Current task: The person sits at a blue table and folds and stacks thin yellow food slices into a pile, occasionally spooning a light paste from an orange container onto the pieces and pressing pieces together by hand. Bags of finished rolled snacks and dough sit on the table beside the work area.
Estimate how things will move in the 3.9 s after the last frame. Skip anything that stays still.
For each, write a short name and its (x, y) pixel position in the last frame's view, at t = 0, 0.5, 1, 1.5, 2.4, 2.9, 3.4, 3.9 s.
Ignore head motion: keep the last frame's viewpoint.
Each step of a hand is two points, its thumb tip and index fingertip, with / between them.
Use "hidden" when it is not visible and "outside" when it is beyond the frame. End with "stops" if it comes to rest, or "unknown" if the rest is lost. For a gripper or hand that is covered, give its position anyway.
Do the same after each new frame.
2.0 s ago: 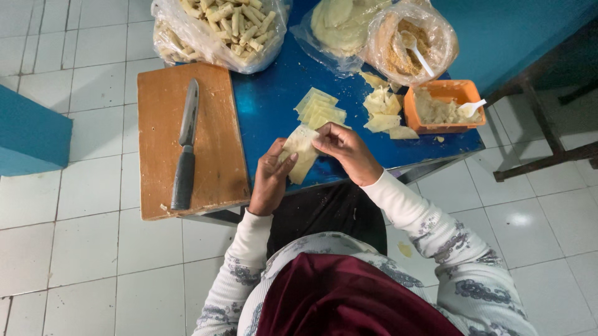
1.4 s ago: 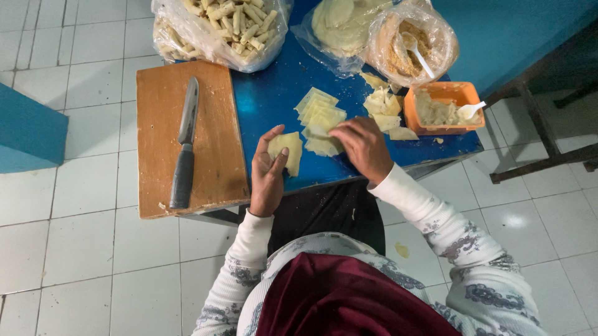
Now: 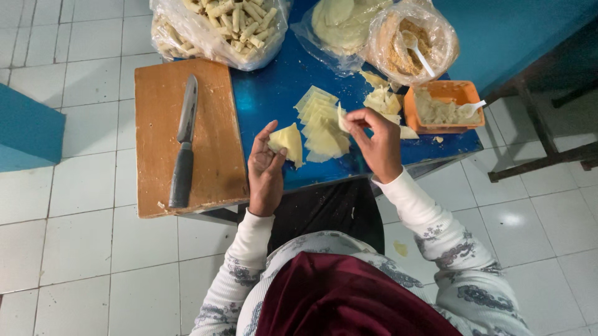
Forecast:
stack of yellow wrapper slices: (287, 143) (285, 142) (288, 142) (287, 147) (243, 142) (227, 152) (223, 156) (223, 156)
thin yellow wrapper slice: hidden hidden hidden (295, 144) (329, 155) (327, 162) stops
thin yellow wrapper slice: (342, 119) (327, 148) hidden hidden (327, 143) hidden hidden hidden
left hand: (286, 152)/(275, 121) (285, 150)/(275, 124) (287, 149)/(283, 129) (290, 149)/(285, 137) (233, 145)/(232, 140) (207, 157)/(201, 144) (259, 166)/(258, 154) (291, 165)/(292, 156)
right hand: (347, 124)/(350, 120) (338, 165)/(331, 157) (298, 163)/(301, 144) (305, 153)/(303, 144) (335, 168)/(329, 163) (334, 172)/(330, 158) (426, 141)/(436, 121) (426, 137)/(437, 128)

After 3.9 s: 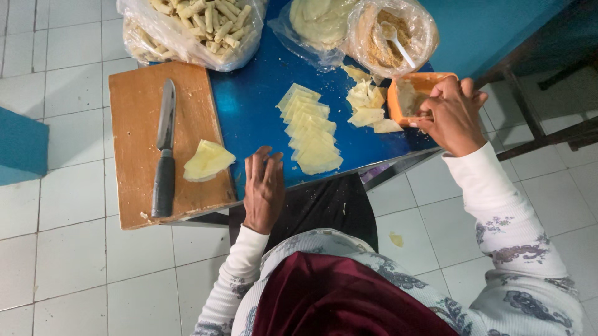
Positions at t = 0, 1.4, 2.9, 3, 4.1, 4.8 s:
left hand: (279, 165)/(279, 156) (280, 168)/(282, 156) (316, 180)/(311, 155) (316, 179)/(312, 154) (321, 175)/(305, 140) (315, 159)/(301, 128)
right hand: (414, 128)/(424, 119) (419, 126)/(430, 112) (341, 152)/(312, 138) (342, 146)/(311, 135) (332, 131)/(303, 118) (342, 114)/(323, 109)

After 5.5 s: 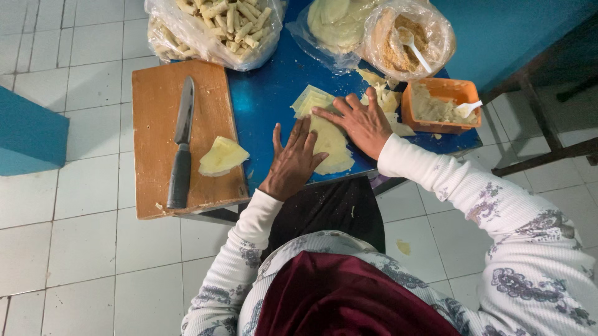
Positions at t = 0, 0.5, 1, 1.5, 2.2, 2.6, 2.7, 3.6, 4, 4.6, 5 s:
left hand: (326, 153)/(313, 132) (326, 153)/(313, 133) (330, 154)/(314, 132) (333, 154)/(317, 131) (334, 155)/(317, 135) (333, 154)/(317, 134) (333, 154)/(317, 134) (333, 154)/(317, 135) (328, 150)/(314, 134) (323, 176)/(322, 156) (327, 176)/(321, 157)
right hand: (349, 116)/(312, 106) (353, 110)/(331, 93) (340, 111)/(311, 93) (343, 113)/(313, 106) (346, 90)/(304, 83) (333, 78)/(318, 77) (329, 82)/(318, 86) (333, 93)/(325, 82) (333, 91)/(311, 83) (356, 157)/(324, 144) (366, 160)/(334, 145)

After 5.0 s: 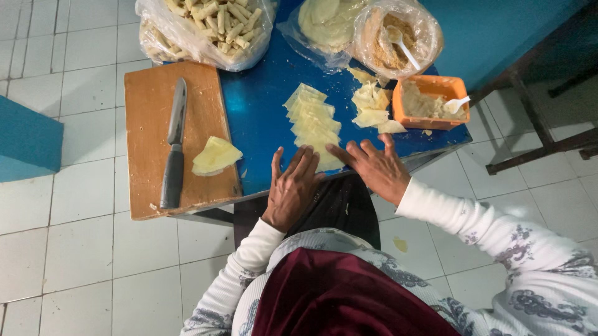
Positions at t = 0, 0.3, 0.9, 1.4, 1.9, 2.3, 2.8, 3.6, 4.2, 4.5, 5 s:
white plastic filling spoon: (404, 48) (404, 48) (409, 39) (402, 49) (408, 51) (348, 143) (339, 158) (405, 73) (403, 59) stops
left hand: (321, 174)/(316, 155) (322, 173)/(316, 155) (320, 171)/(317, 158) (318, 172)/(316, 158) (311, 167)/(310, 156) (312, 166)/(301, 161) (312, 163)/(309, 162) (313, 164)/(310, 156) stops
right hand: (360, 158)/(328, 144) (393, 112)/(373, 108) (423, 59)/(423, 52) (415, 56)/(413, 53) (429, 64)/(428, 59) (375, 151)/(370, 145) (365, 164)/(358, 157) (432, 90)/(426, 85) (428, 72)/(452, 10) (417, 48)/outside (431, 41)/(454, 3)

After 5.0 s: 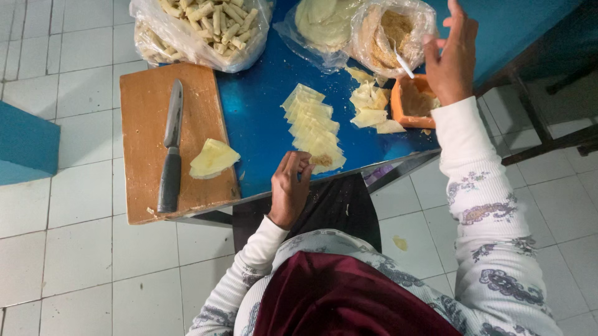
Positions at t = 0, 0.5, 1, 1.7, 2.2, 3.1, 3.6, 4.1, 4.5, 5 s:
thin yellow wrapper slice: (323, 161) (323, 161) (323, 161) (323, 161) (324, 154) (321, 155) (320, 153) (318, 149) (326, 128) (319, 126)
left hand: (311, 166)/(308, 157) (310, 166)/(307, 158) (310, 168)/(308, 158) (326, 179)/(319, 158) (317, 155)/(317, 155) (319, 158)/(317, 151) (319, 157)/(316, 149) (317, 152)/(314, 144) (325, 178)/(322, 153) (333, 178)/(329, 154)
right hand: (429, 40)/(452, 1) (395, 108)/(392, 104) (348, 165)/(348, 157) (339, 166)/(334, 159) (333, 153)/(331, 148) (328, 156)/(327, 150) (328, 154)/(327, 147) (336, 156)/(329, 144) (341, 139)/(318, 120) (325, 131)/(315, 109)

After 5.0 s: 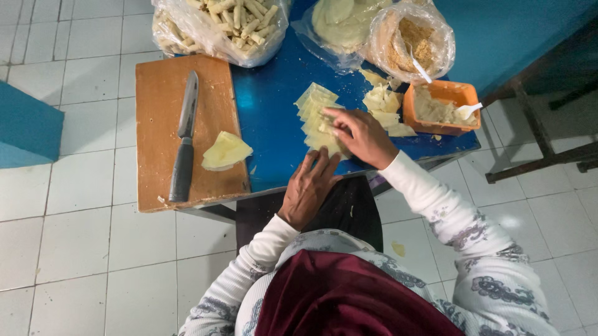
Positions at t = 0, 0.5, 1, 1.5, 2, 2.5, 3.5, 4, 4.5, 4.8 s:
white plastic filling spoon: (416, 63) (414, 62) (412, 61) (420, 64) (424, 62) (343, 149) (417, 71) (412, 55) stops
left hand: (339, 179)/(337, 155) (339, 179)/(338, 154) (336, 179)/(336, 154) (334, 179)/(336, 154) (328, 172)/(331, 153) (315, 161)/(305, 152) (310, 156)/(306, 151) (308, 154)/(309, 149) (314, 152)/(314, 144) (320, 149)/(318, 139)
right hand: (333, 131)/(325, 110) outside (421, 72)/(423, 64) (436, 75)/(436, 70) (445, 78)/(442, 70) (364, 156)/(361, 150) (442, 93)/(438, 84) (371, 119)/(368, 115) (352, 152)/(348, 147) (342, 161)/(338, 149)

